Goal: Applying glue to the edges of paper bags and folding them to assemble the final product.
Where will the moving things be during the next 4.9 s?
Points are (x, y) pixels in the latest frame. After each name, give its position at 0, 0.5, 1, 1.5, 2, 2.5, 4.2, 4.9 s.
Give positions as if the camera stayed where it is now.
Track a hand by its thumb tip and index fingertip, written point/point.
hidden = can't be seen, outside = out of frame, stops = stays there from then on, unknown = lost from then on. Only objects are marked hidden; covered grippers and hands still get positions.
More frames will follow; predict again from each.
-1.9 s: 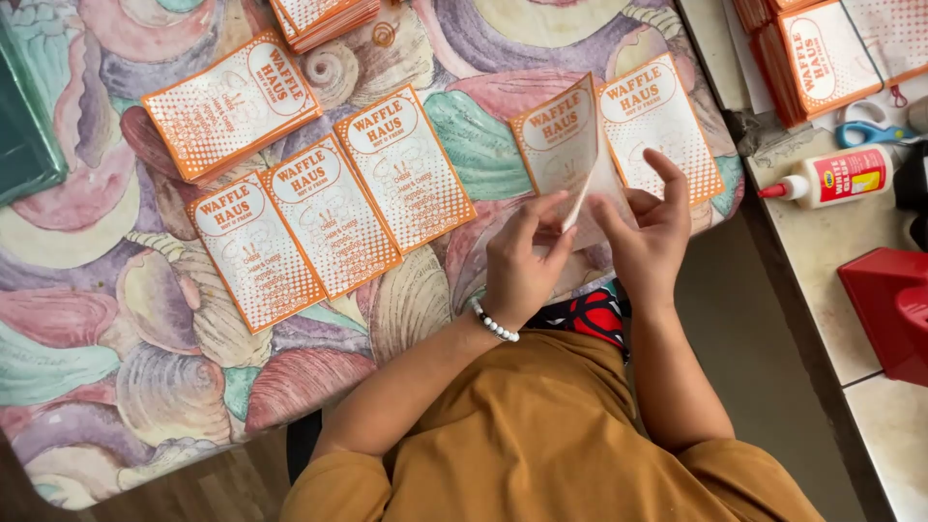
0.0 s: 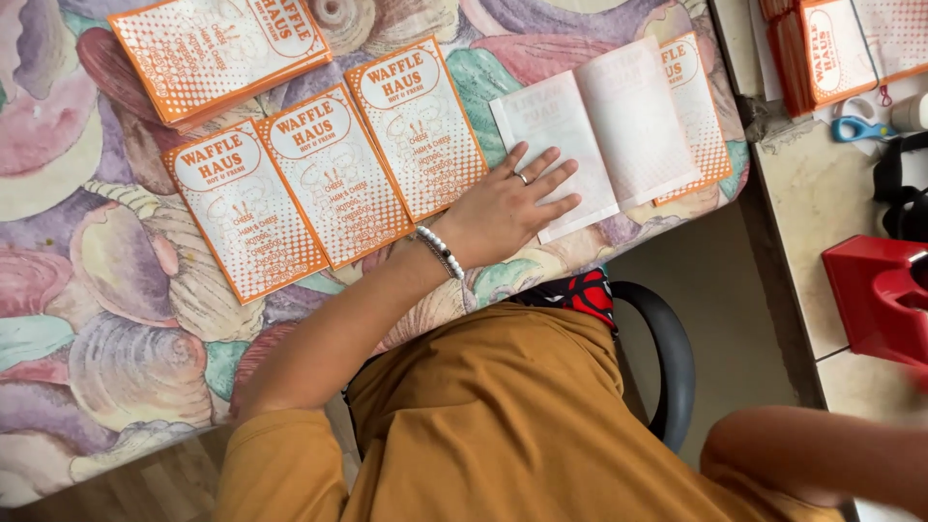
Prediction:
orange and white Waffle Haus paper bag: (597, 138) (593, 135) (592, 132) (592, 130) (589, 131) (590, 130) hidden (566, 173)
white glue bottle with red nozzle: hidden (605, 234) (604, 236) (630, 227) (642, 226) (664, 220) (819, 223) (723, 227)
right hand: (903, 288)/(915, 285) (590, 226)/(622, 222) (595, 230)/(647, 217) (622, 219)/(680, 212) (635, 220)/(700, 221) (660, 212)/(723, 216) (857, 218)/(824, 199) (719, 217)/(736, 209)

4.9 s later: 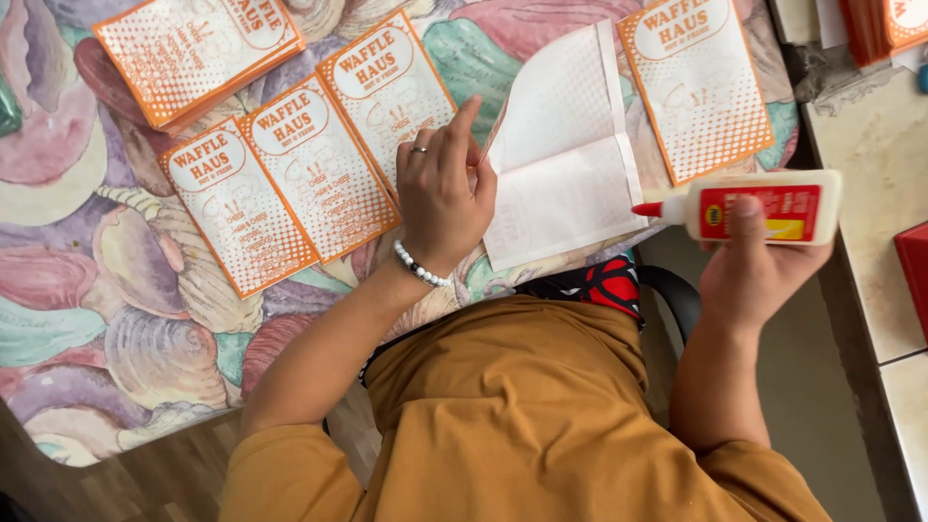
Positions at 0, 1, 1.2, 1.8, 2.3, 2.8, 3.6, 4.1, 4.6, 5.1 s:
orange and white Waffle Haus paper bag: (558, 152) (522, 137) (522, 132) (521, 134) stops
white glue bottle with red nozzle: (751, 209) (581, 259) (576, 257) (607, 246) (658, 234) (687, 220) (662, 235) (693, 225) (735, 207) (749, 188)
left hand: (472, 152)/(476, 100) (507, 239)/(533, 199) stops
right hand: (748, 197)/(775, 185) (558, 253)/(599, 238) (552, 251)/(601, 233) (582, 236)/(641, 227) (641, 223)/(708, 227) (669, 212)/(738, 226) (655, 220)/(724, 228) (689, 210)/(758, 226) (724, 191)/(795, 203) (746, 170)/(792, 177)

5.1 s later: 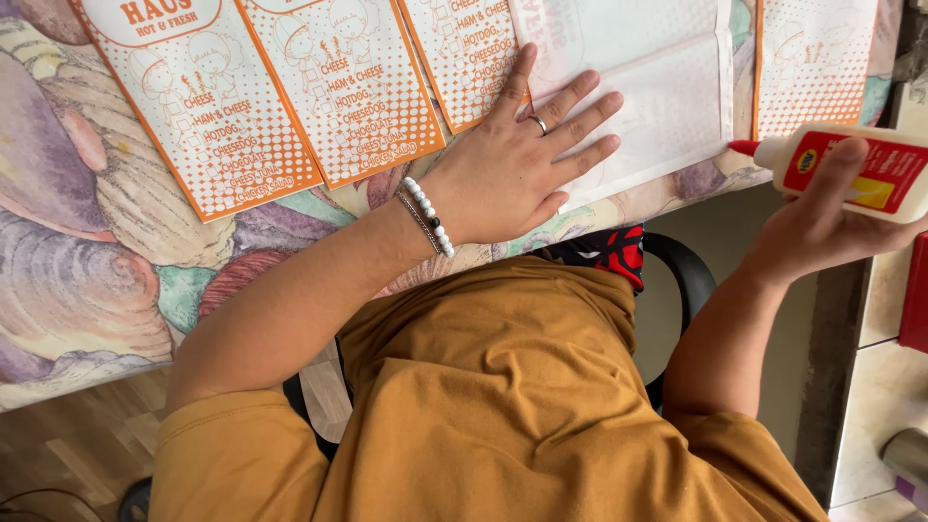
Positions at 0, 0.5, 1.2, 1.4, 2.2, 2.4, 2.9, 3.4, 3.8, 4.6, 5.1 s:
orange and white Waffle Haus paper bag: (624, 65) (634, 61) (655, 68) (729, 122) (683, 163) (678, 180) (687, 203) (657, 236) (602, 239) (714, 188) (726, 198)
white glue bottle with red nozzle: (850, 170) outside outside outside stops
left hand: (564, 194)/(617, 142) (596, 150)/(630, 93) outside (650, 66)/(661, 70) (631, 184)/(663, 100) (646, 221)/(632, 172) (657, 170)/(656, 135) (623, 192)/(616, 182) (544, 186)/(533, 176) (586, 143)/(572, 120) (574, 156)/(577, 136)
right hand: (860, 149)/(909, 165) outside outside outside (890, 165)/outside (767, 195)/outside (727, 177)/outside (732, 202)/(839, 117) (709, 195)/(734, 155) (802, 182)/outside (834, 146)/outside

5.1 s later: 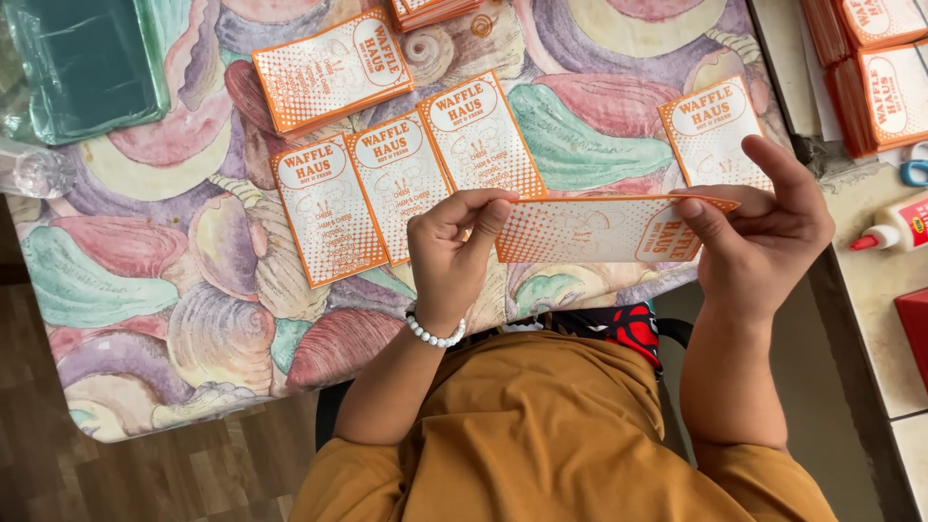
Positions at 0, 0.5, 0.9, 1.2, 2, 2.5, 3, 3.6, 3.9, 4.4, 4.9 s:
orange and white Waffle Haus paper bag: (609, 229) (605, 228) (596, 254) (595, 255) (596, 250) (740, 211) (730, 149) (709, 142) stops
white glue bottle with red nozzle: (902, 225) (902, 225) (902, 225) (902, 225) (902, 225) (902, 225) (902, 225) (902, 225) (902, 225) (902, 225) (915, 240)
orange and white Waffle Haus paper bag: (480, 142) (480, 142) (480, 142) (480, 142) (480, 142) (480, 142) (478, 137) (602, 119) (613, 144) (561, 149) (566, 164)
left hand: (504, 203)/(513, 199) (502, 201)/(510, 200) (560, 285)/(563, 239) (557, 310)/(553, 245) (567, 311)/(548, 252) (538, 236)/(536, 210) (521, 198)/(523, 190) (594, 201)/(582, 153) (568, 203)/(551, 162) (543, 192)/(589, 172) (534, 228)/(565, 198)
right hand: (682, 201)/(754, 143) (709, 193)/(768, 144) (647, 199)/(639, 195) (602, 215)/(596, 198) (679, 241)/(705, 213) (755, 211)/(813, 137) (752, 140)/(804, 61) (659, 176)/(717, 123) (606, 188)/(645, 149) (639, 166)/(633, 131) (905, 203)/(911, 251)

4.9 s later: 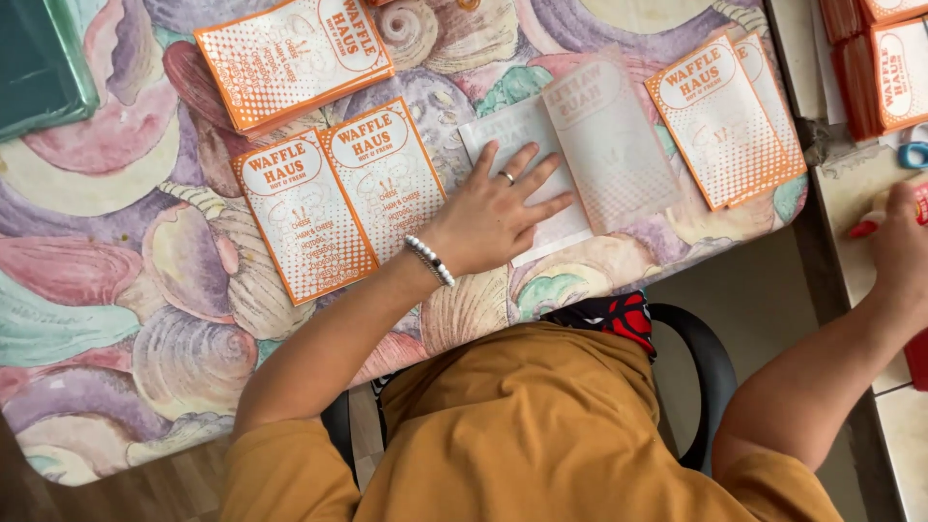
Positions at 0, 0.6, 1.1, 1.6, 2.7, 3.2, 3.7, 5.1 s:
white glue bottle with red nozzle: (899, 215) (882, 228) (645, 252) (560, 253) (579, 259) (606, 248) (620, 247) (641, 243)
left hand: (539, 228)/(572, 195) (565, 206)/(595, 162) (519, 237)/(544, 202) (517, 247)/(546, 199) stops
right hand: (896, 181)/(895, 226) (876, 211)/(895, 211) (627, 242)/(669, 233) (546, 251)/(576, 237) (573, 248)/(625, 237) (604, 238)/(662, 242) (616, 234)/(677, 239) (640, 228)/(701, 235)

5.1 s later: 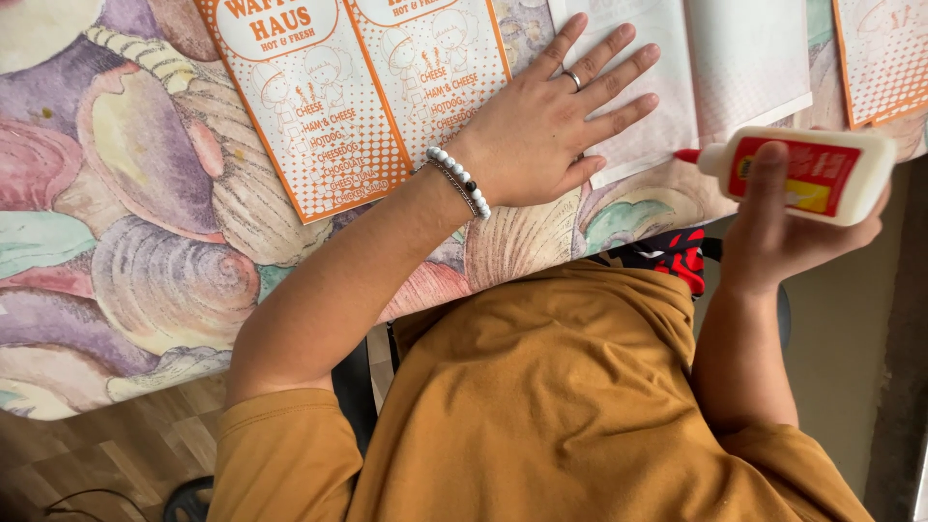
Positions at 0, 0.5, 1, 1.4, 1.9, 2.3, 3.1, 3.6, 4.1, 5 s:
white glue bottle with red nozzle: (798, 174) (824, 167) outside outside (863, 176) (722, 182) (726, 184) (740, 176) (798, 144) (901, 90)
orange and white Waffle Haus paper bag: (686, 61) (692, 62) (702, 22) (711, 2) (685, 27) (659, 34) (653, 30) stops
left hand: (606, 164)/(658, 101) (604, 164)/(659, 102) (642, 134)/(692, 79) (703, 108)/(753, 38) (647, 135)/(677, 94) (619, 165)/(638, 105) (609, 164)/(632, 100) stops
right hand: (774, 151)/(872, 168) (802, 140)/(878, 152) outside outside (846, 152)/(879, 161) (683, 171)/(731, 146) (698, 165)/(777, 152) (718, 161)/(821, 156) (775, 127)/(881, 133) (890, 59)/outside

